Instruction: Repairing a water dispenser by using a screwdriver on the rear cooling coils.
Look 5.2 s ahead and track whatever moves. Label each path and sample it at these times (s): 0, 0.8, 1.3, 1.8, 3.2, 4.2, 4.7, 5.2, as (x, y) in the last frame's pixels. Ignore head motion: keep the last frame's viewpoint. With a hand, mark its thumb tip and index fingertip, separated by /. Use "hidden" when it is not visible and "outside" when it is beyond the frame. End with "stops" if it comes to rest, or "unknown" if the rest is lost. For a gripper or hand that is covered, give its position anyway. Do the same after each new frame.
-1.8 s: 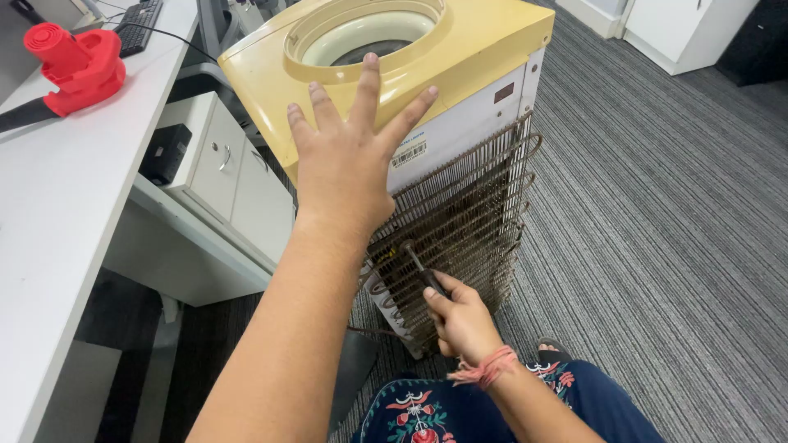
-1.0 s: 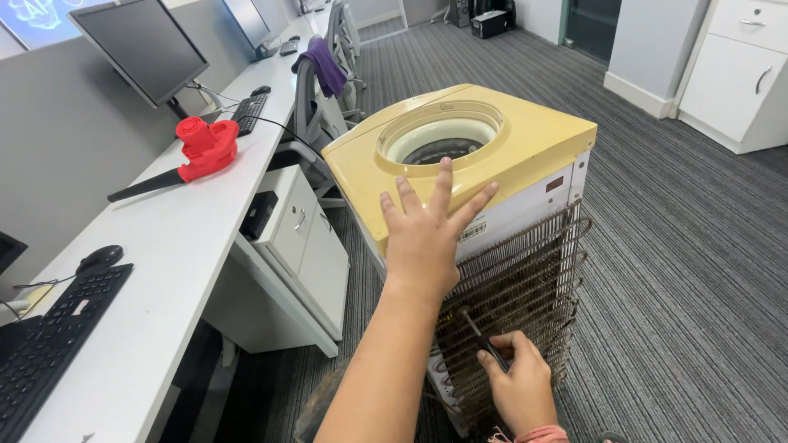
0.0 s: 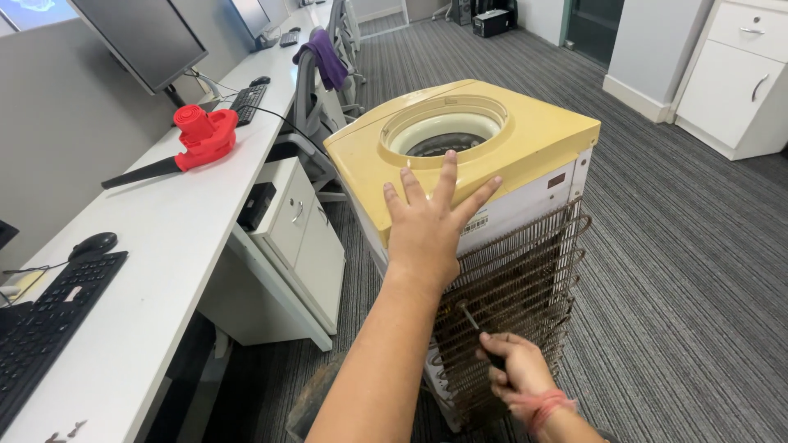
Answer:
right hand: (482, 334)/(482, 343) (491, 331)/(485, 339) (486, 336)/(500, 328) (475, 338)/(490, 326) (472, 344)/(485, 338) (492, 331)/(490, 338) (481, 342)/(491, 326) (475, 340)/(484, 335)

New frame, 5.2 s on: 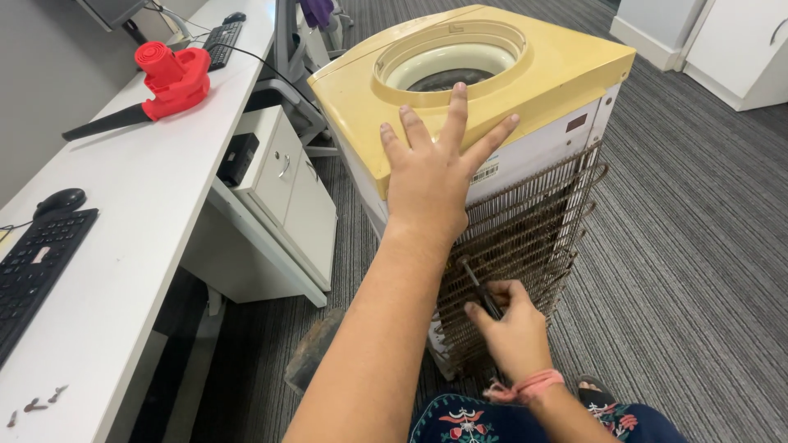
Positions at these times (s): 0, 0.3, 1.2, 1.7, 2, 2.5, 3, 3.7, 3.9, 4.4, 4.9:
left hand: (450, 201)/(515, 113) (447, 204)/(513, 116) (449, 199)/(514, 113) (447, 196)/(513, 113) (448, 196)/(515, 116) (449, 194)/(516, 112) (452, 187)/(516, 113) stops
right hand: (472, 302)/(481, 296) (483, 301)/(495, 288) (485, 307)/(497, 289) (484, 298)/(461, 305) (485, 302)/(495, 292) (482, 296)/(465, 304) (488, 294)/(490, 288) (483, 295)/(498, 288) (498, 293)/(494, 296) (475, 304)/(491, 288) (490, 293)/(488, 297)

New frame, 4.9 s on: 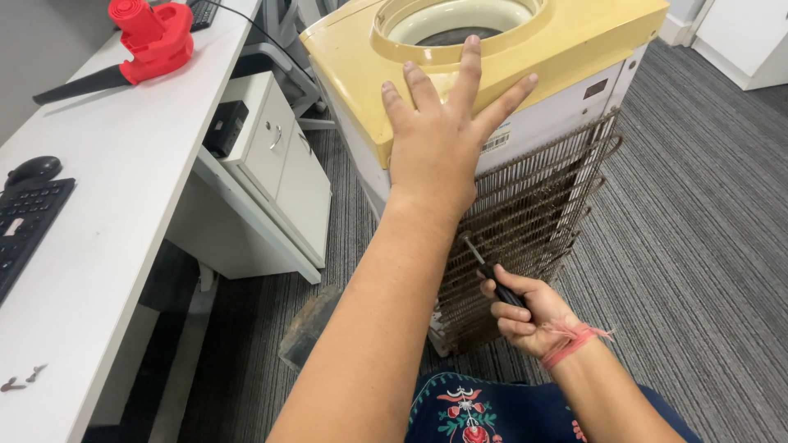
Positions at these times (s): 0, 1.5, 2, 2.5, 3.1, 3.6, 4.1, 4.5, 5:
black-handled screwdriver: (494, 277) (485, 274) (490, 270) (489, 278) (487, 279) (485, 279) (483, 281) (479, 281) (474, 283)
right hand: (492, 272)/(488, 277) (487, 270)/(470, 282) (487, 272)/(497, 265) (495, 266)/(476, 280) (498, 269)/(475, 278) (496, 270)/(471, 277) (492, 272)/(468, 277) stops

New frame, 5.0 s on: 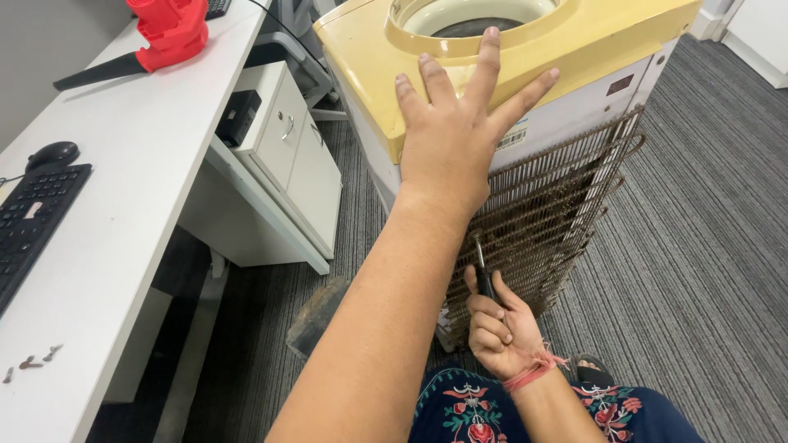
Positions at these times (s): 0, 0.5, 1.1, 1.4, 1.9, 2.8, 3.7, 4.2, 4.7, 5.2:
right hand: (498, 274)/(474, 272) (487, 287)/(477, 281) (485, 292)/(494, 277) (487, 290)/(496, 273) (488, 284)/(500, 262) (500, 273)/(492, 278) (505, 265)/(485, 282) (478, 279)/(477, 279) (488, 267)/(497, 271) (497, 263)/(479, 284)

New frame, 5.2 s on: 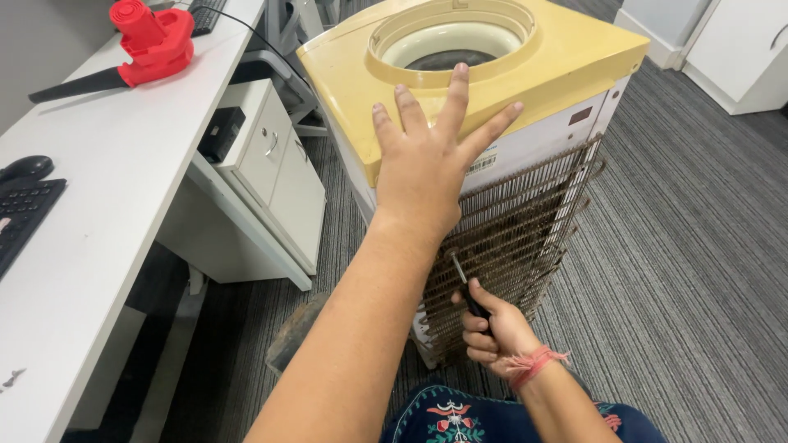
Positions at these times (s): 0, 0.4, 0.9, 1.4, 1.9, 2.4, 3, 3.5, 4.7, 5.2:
black-handled screwdriver: (470, 297) (469, 295) (467, 303) (468, 290) (470, 285) (469, 280) (468, 279) (469, 278) (476, 287) (477, 276)
left hand: (442, 176)/(520, 99) (444, 180)/(520, 94) (448, 179)/(522, 92) (446, 188)/(527, 90) (447, 192)/(522, 92) (445, 187)/(522, 91) (445, 184)/(520, 92) (442, 190)/(520, 93) (446, 179)/(524, 93) (443, 186)/(522, 95)
right hand: (477, 281)/(459, 301) (479, 278)/(459, 294) (469, 290)/(452, 294) (461, 302)/(471, 283) (469, 295)/(471, 263) (466, 280)/(472, 275) (466, 276)/(471, 280) (466, 276)/(469, 277) (479, 271)/(464, 288) (470, 281)/(479, 269)

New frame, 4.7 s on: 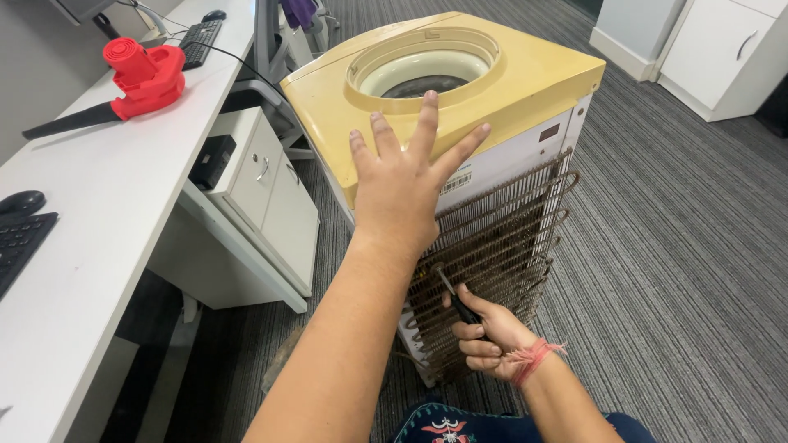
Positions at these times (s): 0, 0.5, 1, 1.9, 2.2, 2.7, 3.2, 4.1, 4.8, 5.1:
black-handled screwdriver: (461, 305) (460, 294) (457, 294) (460, 303) (461, 294) (459, 295) (457, 297) (437, 357) (541, 378) (565, 390)
right hand: (463, 289)/(449, 306) (453, 299)/(463, 287) (456, 292)/(462, 295) (465, 291)/(444, 308) (451, 297)/(463, 295) (451, 294)/(467, 301) (456, 290)/(450, 316) (446, 343)/(427, 356) (548, 362)/(526, 374) (568, 373)/(549, 384)

